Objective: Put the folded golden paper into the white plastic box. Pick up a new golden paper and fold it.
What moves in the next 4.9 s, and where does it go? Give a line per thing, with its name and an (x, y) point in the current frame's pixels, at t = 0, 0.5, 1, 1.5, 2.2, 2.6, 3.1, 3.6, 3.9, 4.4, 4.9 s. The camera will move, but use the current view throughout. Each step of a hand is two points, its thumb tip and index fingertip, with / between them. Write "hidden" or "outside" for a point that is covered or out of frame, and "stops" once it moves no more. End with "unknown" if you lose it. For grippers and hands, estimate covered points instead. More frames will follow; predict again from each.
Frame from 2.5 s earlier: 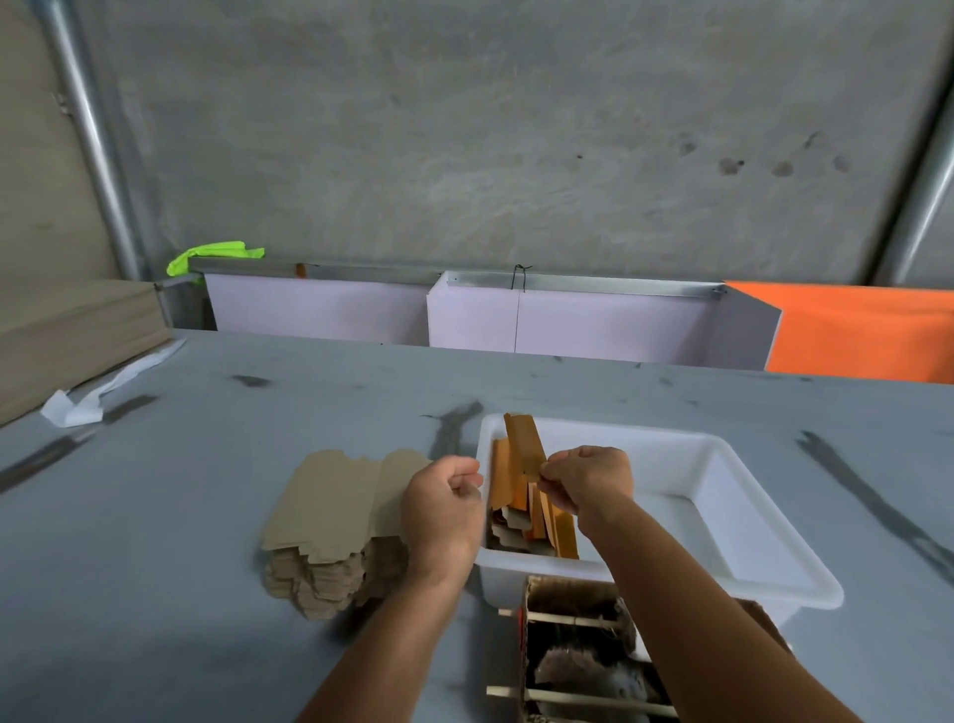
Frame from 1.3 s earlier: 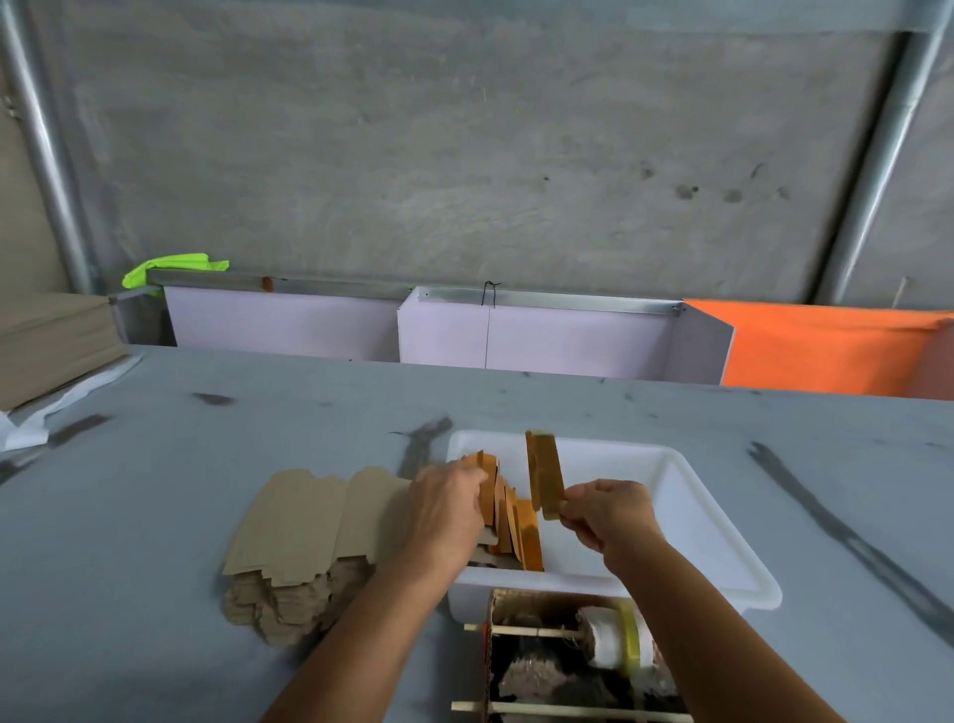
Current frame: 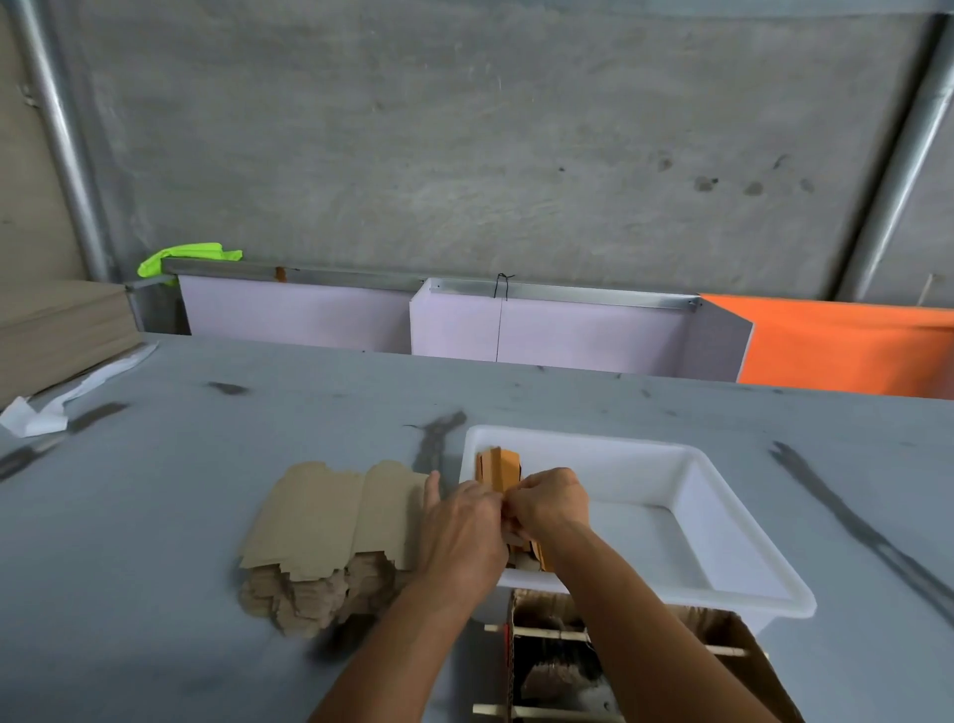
golden paper blank with brown back: (391, 511) (391, 511) (390, 506) (392, 514) (402, 484) (496, 587) outside outside outside outside outside
left hand: (495, 506)/(510, 506) (484, 513)/(510, 508) (345, 618)/(372, 590) (360, 639)/(382, 597) (344, 602)/(348, 542) (427, 548)/(425, 543) outside outside outside outside outside
right hand: (521, 502)/(507, 505) (517, 496)/(505, 501) (387, 557)/(396, 535) (402, 622)/(414, 615) (434, 476)/(431, 483) (573, 578)/(561, 601) outside outside outside outside outside

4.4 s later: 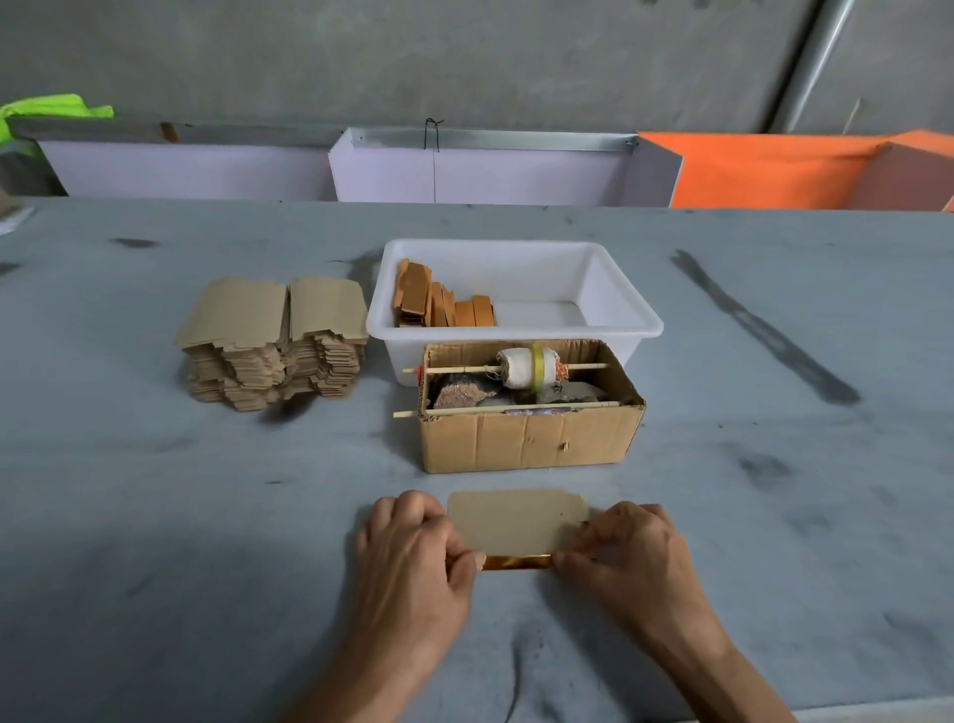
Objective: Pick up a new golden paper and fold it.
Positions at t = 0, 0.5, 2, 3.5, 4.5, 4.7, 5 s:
golden paper blank with brown back: (516, 529) (514, 531) (526, 574) (507, 561) (513, 559) (519, 559) (524, 558)
left hand: (491, 539)/(468, 551) (478, 557)/(453, 552) (444, 585)/(471, 571) (480, 516)/(496, 513) (476, 517)/(475, 524) (451, 586)/(445, 586) (478, 523)/(499, 504)
right hand: (555, 550)/(566, 558) (551, 553)/(557, 546) (565, 506)/(547, 505) (553, 523)/(537, 513) (570, 542)/(559, 547) (569, 547)/(553, 554) (567, 567)/(534, 543)

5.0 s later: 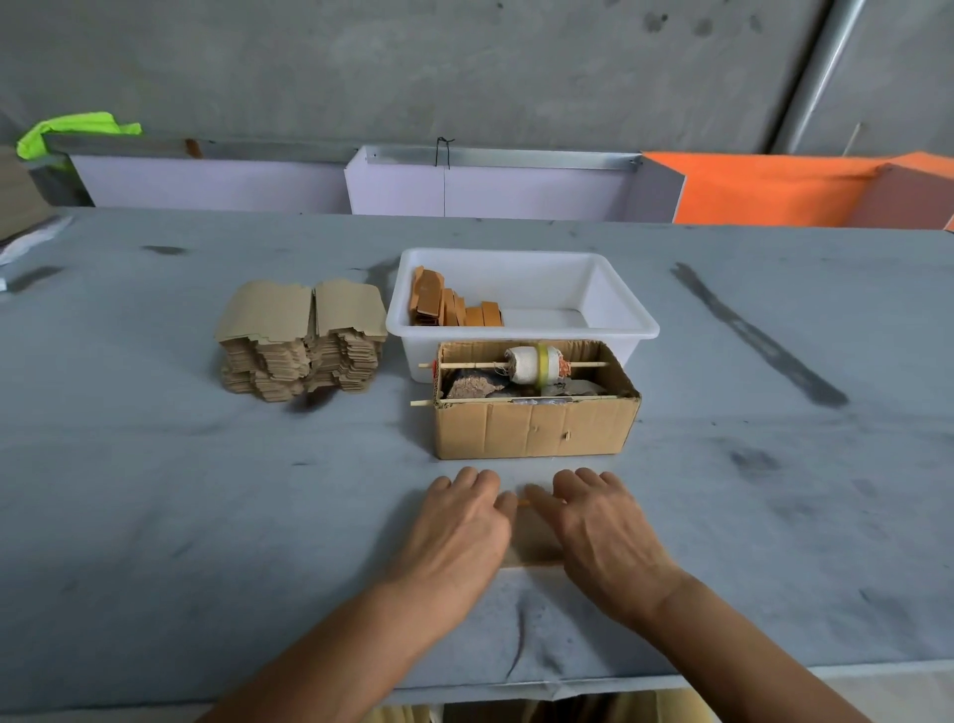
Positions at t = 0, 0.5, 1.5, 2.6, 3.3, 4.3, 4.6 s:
golden paper blank with brown back: (528, 534) (526, 534) (535, 520) (521, 489) (536, 473) (533, 459) (534, 457)
left hand: (486, 501)/(505, 486) (459, 502)/(485, 486) (491, 525)/(497, 536) (478, 460)/(478, 471) (475, 466)/(469, 471) (503, 457)/(499, 463) (498, 454)/(492, 457)
right hand: (567, 544)/(537, 522) (598, 537)/(573, 522) (576, 531)/(576, 547) (561, 485)/(561, 490) (582, 461)/(580, 464) (589, 465)/(579, 464) (583, 469)/(575, 479)

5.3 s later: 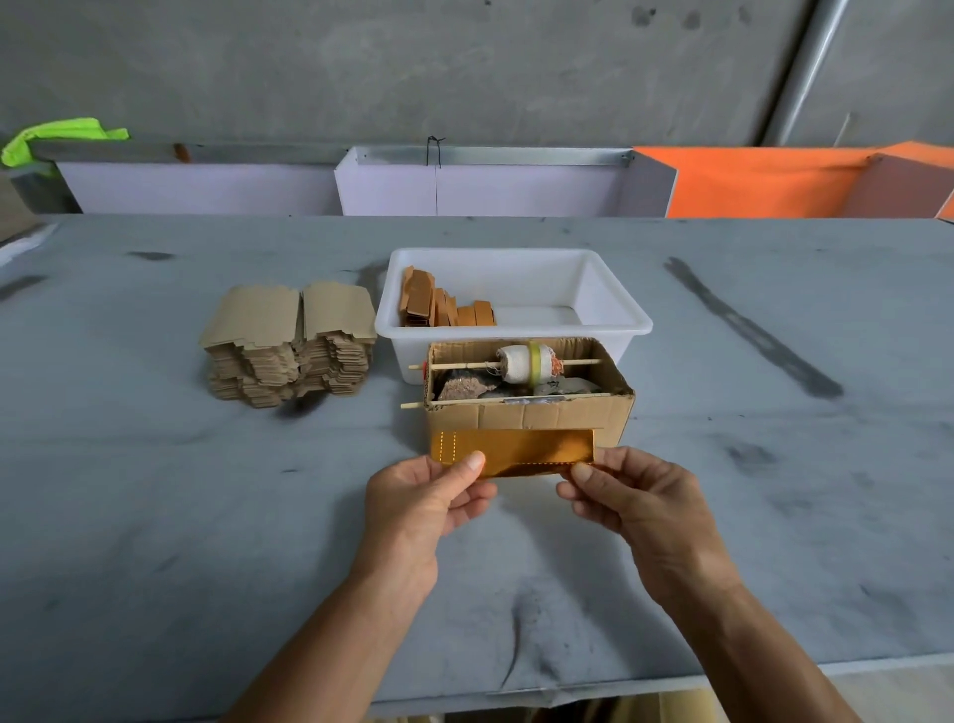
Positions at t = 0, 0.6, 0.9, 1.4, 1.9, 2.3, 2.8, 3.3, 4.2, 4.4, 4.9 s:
golden paper blank with brown back: (513, 452) (515, 448) (512, 446) (513, 446) (509, 448) (519, 453) (523, 478) (520, 478) (515, 474) (519, 476) (529, 475)
left hand: (483, 457)/(471, 469) (489, 454)/(479, 456) (484, 455)/(465, 437) (505, 456)/(485, 436) (496, 461)/(481, 446) (484, 460)/(477, 445) (499, 477)/(483, 457) (483, 471)/(478, 481) (476, 490)/(464, 450) (484, 493)/(472, 454) (513, 495)/(508, 467)
right hand: (574, 469)/(570, 467) (567, 464)/(582, 456) (567, 465)/(595, 438) (543, 470)/(556, 449) (551, 474)/(542, 464) (565, 478)/(572, 457) (562, 495)/(569, 467) (556, 504)/(560, 457) (559, 516)/(574, 432) (558, 504)/(555, 463) (559, 481)/(574, 468)

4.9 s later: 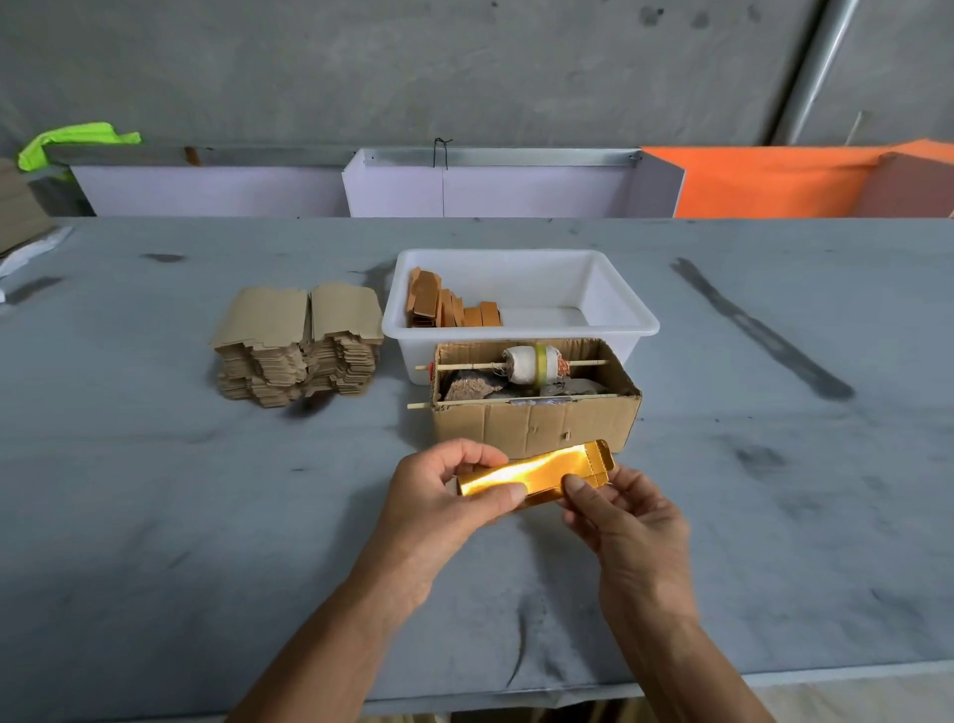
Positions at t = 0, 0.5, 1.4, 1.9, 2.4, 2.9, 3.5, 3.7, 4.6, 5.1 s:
golden paper blank with brown back: (535, 476) (533, 488) (521, 479) (515, 474) (509, 467) (507, 453) (505, 447) (505, 446) (519, 438) (520, 436)
left hand: (519, 495)/(514, 467) (504, 500)/(493, 462) (463, 452)/(478, 475) (507, 474)/(496, 486) (502, 470)/(494, 466) (496, 454)/(493, 456) (497, 450)/(494, 451) (499, 448)/(494, 449) (511, 437)/(505, 436) (514, 436)/(503, 428)
right hand: (565, 482)/(580, 468) (545, 500)/(553, 484) (544, 495)/(546, 492) (542, 489)/(544, 489) (556, 471)/(548, 474) (559, 369)/(566, 375) (536, 388)/(561, 378) (531, 387)/(560, 374) (557, 386)/(563, 373) (557, 388)/(561, 377)

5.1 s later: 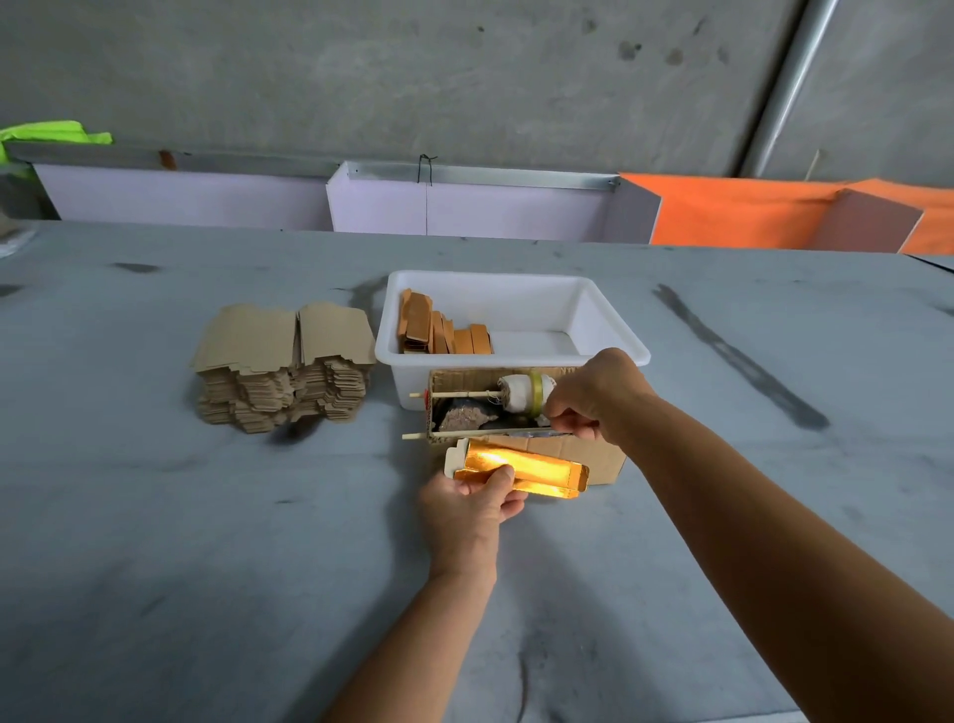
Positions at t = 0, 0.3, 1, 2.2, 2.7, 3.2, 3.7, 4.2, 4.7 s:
left hand: (511, 468)/(500, 460) (509, 469)/(499, 461) (507, 465)/(495, 465) (512, 471)/(506, 471) (511, 486)/(508, 482) (506, 490)/(502, 486) (506, 487)/(505, 487) (507, 486)/(507, 486) (508, 486)/(501, 479)
right hand: (554, 419)/(558, 408) (546, 420)/(560, 402) (547, 453)/(561, 454) (560, 476)/(563, 473) (524, 508)/(530, 504) (517, 502)/(523, 507) (513, 501)/(522, 512) stops

